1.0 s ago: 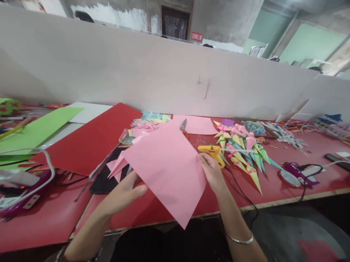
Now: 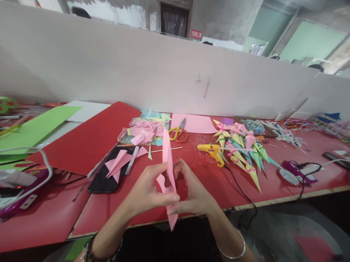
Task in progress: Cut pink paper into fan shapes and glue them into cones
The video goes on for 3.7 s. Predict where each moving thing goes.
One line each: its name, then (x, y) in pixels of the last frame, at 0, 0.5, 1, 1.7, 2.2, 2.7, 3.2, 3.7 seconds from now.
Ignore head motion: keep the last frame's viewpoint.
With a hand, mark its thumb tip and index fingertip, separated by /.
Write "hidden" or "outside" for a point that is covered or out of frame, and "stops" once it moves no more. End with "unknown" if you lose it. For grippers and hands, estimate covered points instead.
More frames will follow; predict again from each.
large creased pink paper sheet: (169, 177) (168, 182) (171, 180) (162, 159) (172, 159) (161, 169) (157, 176) (158, 179)
left hand: (178, 193)/(172, 186) (180, 198)/(172, 189) (171, 189)/(169, 185) (134, 146)/(125, 125) (154, 122)/(154, 131) (155, 129)/(153, 135) (154, 129)/(137, 139) (156, 131)/(146, 142)
right hand: (162, 221)/(175, 183) (167, 222)/(175, 188) (173, 194)/(170, 187) (185, 170)/(177, 167) (196, 160)/(188, 159) (200, 156)/(195, 162) (197, 153)/(193, 157) (199, 153)/(203, 166)

